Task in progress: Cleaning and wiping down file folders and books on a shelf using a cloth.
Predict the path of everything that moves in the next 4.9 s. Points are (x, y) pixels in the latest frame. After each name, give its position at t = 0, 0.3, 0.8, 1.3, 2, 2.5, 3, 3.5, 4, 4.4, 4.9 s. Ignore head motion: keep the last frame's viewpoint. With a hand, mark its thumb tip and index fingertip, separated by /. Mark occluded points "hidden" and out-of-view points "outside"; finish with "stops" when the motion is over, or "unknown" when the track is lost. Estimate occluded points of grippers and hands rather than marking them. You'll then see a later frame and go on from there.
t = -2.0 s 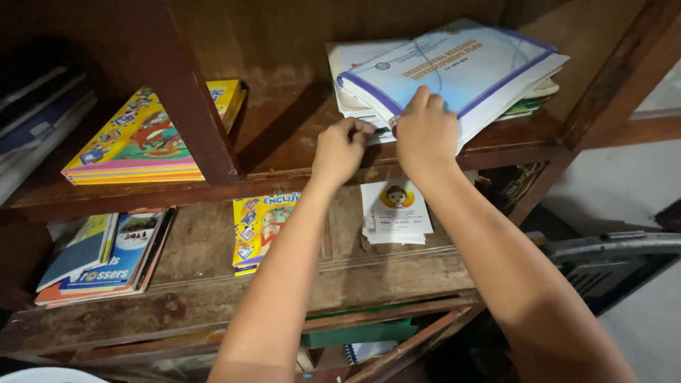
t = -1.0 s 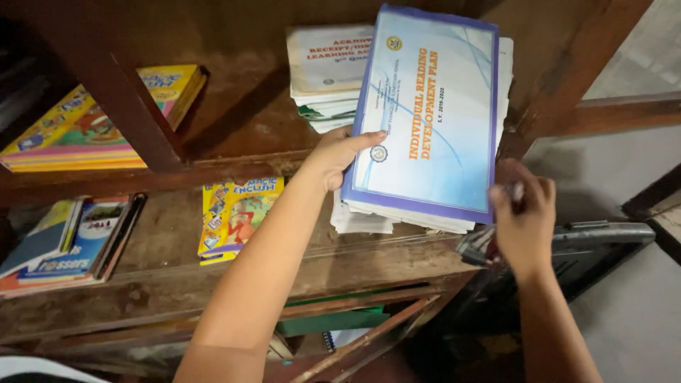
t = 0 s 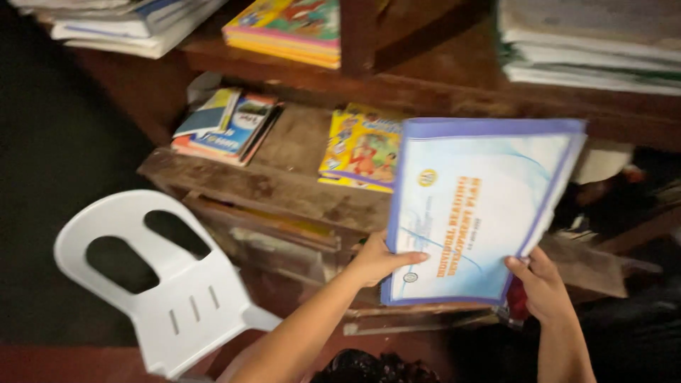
purple reading development plan folder: (477, 207) (363, 222) (333, 206) (343, 197) (354, 202) (361, 202) (365, 214) (358, 206) (354, 196) (356, 201) (353, 203)
red and black plaid cloth: (515, 303) (440, 294) (404, 207) (355, 199) (385, 183) (366, 179) (326, 160) (338, 177) (372, 237) (308, 197) (355, 165)
left hand: (418, 260)/(416, 244) (342, 266)/(332, 255) (334, 214)/(322, 225) (336, 214)/(319, 223) (334, 217)/(329, 226) (337, 219)/(332, 229) (336, 233)/(332, 234) (334, 223)/(333, 232) (288, 239)/(333, 220) (292, 245)/(329, 229) (324, 222)/(335, 227)
right hand: (510, 263)/(508, 241) (410, 255)/(416, 237) (386, 178)/(383, 161) (374, 175)/(368, 155) (378, 194)/(377, 170) (355, 189)/(352, 166) (312, 164)/(314, 144) (328, 189)/(321, 171) (365, 254)/(350, 233) (296, 214)/(289, 190) (335, 173)/(338, 151)

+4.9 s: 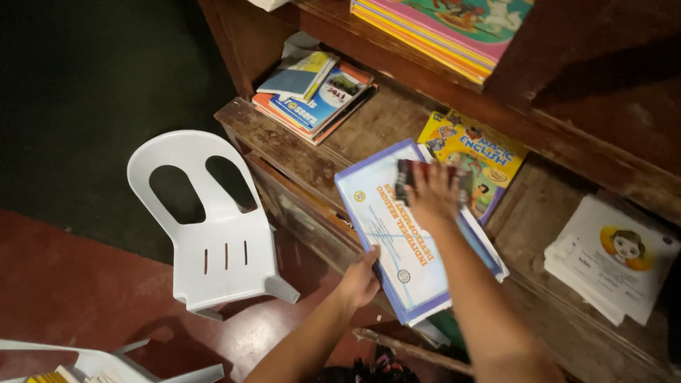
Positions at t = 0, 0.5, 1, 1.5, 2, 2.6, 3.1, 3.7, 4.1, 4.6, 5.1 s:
purple reading development plan folder: (417, 229) (414, 228) (420, 231) (414, 233) (422, 227) (422, 203) (413, 225) (396, 229) (401, 233) stops
red and black plaid cloth: (433, 184) (406, 272) (404, 242) (439, 182) (415, 267) (431, 208) (485, 208) (430, 243) (425, 226) (377, 185) (421, 276)
left hand: (378, 241)/(386, 247) (377, 244)/(377, 246) (375, 246)/(383, 248) (374, 247)/(385, 247) (385, 235)/(381, 244) (378, 224)/(391, 230) (354, 240)/(380, 243) (371, 246)/(367, 248) (373, 248)/(363, 250) (368, 245)/(374, 245) (333, 238)/(376, 241)
right hand: (406, 185)/(417, 160) (394, 287)/(391, 260) (387, 250)/(381, 223) (420, 178)/(432, 157) (378, 284)/(410, 244) (436, 239)/(439, 219) (457, 247)/(457, 226) (408, 275)/(413, 229) (403, 241)/(411, 214) (361, 204)/(364, 177) (412, 303)/(405, 272)

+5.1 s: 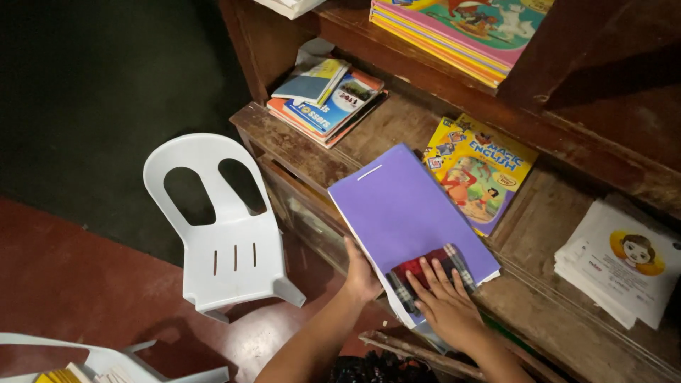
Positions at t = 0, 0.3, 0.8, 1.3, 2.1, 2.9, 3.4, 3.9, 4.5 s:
purple reading development plan folder: (413, 231) (412, 230) (404, 232) (399, 226) (406, 222) (409, 218) (411, 219) (405, 220) (401, 214)
red and black plaid cloth: (430, 277) (377, 235) (367, 170) (450, 230) (432, 269) (395, 267) (417, 219) (415, 176) (451, 268)
left hand: (343, 238)/(385, 242) (331, 248)/(376, 236) (363, 242)/(373, 240) (368, 229)/(370, 232) (366, 249)/(364, 250) (367, 246)/(376, 250) (365, 250)/(379, 250) (365, 246)/(372, 253) (368, 239)/(374, 245)
right hand: (421, 304)/(414, 272) (368, 259)/(362, 232) (347, 185)/(350, 162) (430, 241)/(436, 217) (408, 290)/(418, 254) (380, 280)/(371, 250) (388, 228)/(398, 200) (394, 167)/(406, 142) (449, 249)/(466, 231)

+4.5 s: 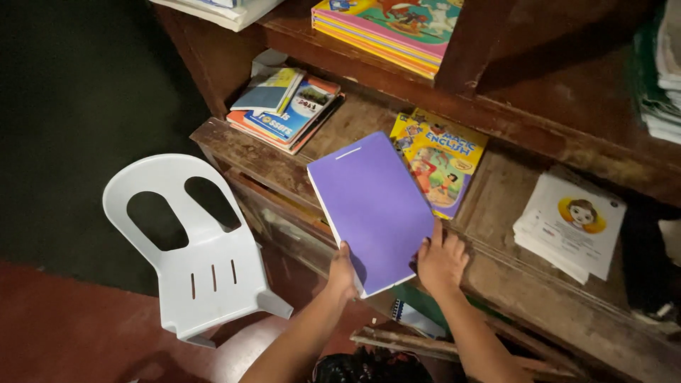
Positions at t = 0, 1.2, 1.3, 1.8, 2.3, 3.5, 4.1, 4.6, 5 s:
purple reading development plan folder: (375, 213) (283, 260) (271, 270) (199, 290) (113, 265) outside outside outside outside
red and black plaid cloth: (428, 259) (365, 343) (361, 354) (309, 381) outside (155, 113) outside outside outside
left hand: (345, 241)/(353, 247) (239, 320)/(235, 276) (221, 346)/(214, 292) (133, 368)/(136, 313) (19, 339)/(48, 277) outside outside outside outside
right hand: (423, 241)/(437, 221) (351, 308)/(347, 301) (344, 318)/(336, 309) (287, 344)/(284, 314) (204, 354)/(228, 302) outside/(152, 7) outside outside outside

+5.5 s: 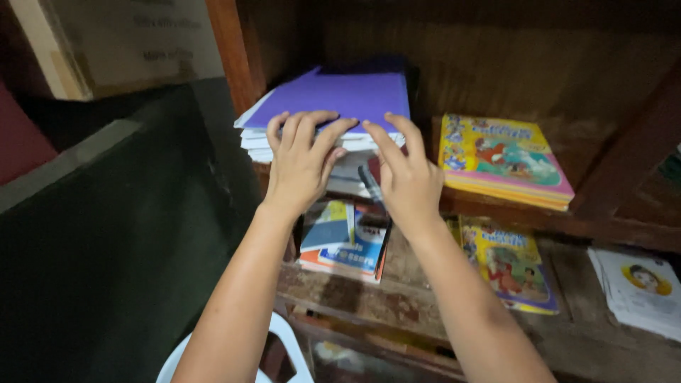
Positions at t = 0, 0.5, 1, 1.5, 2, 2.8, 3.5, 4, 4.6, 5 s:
purple reading development plan folder: (330, 102) (333, 92) (329, 95) (334, 98) (335, 97) (331, 81) stops
red and black plaid cloth: (371, 178) (365, 175) (356, 177) (357, 169) (354, 181) (347, 202) outside outside outside outside
left hand: (349, 148)/(354, 119) (347, 134)/(350, 104) (346, 130)/(347, 100) (337, 125)/(315, 100) (344, 138)/(335, 96) (343, 158)/(332, 117) outside/(446, 381) outside outside outside
right hand: (384, 145)/(366, 124) (376, 147)/(370, 100) (375, 152)/(369, 105) (380, 137)/(369, 105) (354, 148)/(364, 105) (351, 171)/(345, 134) outside/(472, 356) outside outside outside

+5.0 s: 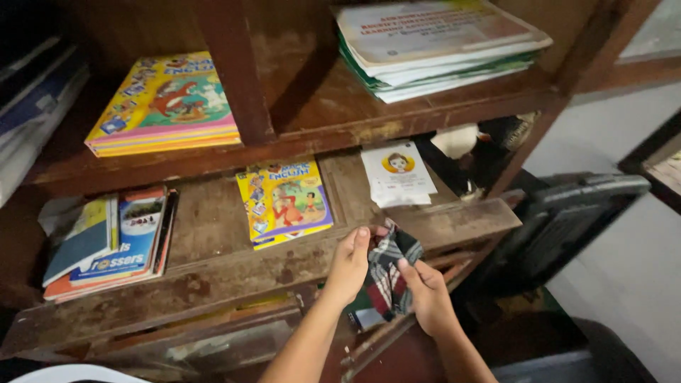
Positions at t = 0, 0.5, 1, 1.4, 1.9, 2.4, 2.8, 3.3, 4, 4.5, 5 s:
red and black plaid cloth: (392, 268) (392, 229) (473, 128) (427, 81) (430, 89) (438, 89) (452, 86) (489, 83) (512, 121) (430, 250) (344, 271)
cream acknowledgement receipt folder: (436, 30) (436, 30) (436, 30) (436, 30) (439, 16) (437, 26) (446, 28) (435, 54) (434, 104) (366, 215) (275, 278)
left hand: (364, 229)/(384, 237) (358, 199)/(361, 192) (398, 86)/(399, 76) (374, 35)/(353, 67) (377, 49)/(364, 56) (353, 63)/(352, 66) (345, 42)/(356, 55) (360, 58)/(355, 48) (386, 133)/(376, 121) (354, 284)/(353, 271) (288, 329)/(279, 323)
right hand: (405, 266)/(398, 280) (438, 195)/(412, 204) (496, 107)/(496, 108) (433, 57)/(434, 43) (441, 69)/(444, 52) (460, 71)/(454, 56) (475, 73)/(458, 52) (485, 64)/(483, 57) (504, 117)/(492, 98) (430, 236)/(414, 220) (332, 265)/(314, 256)

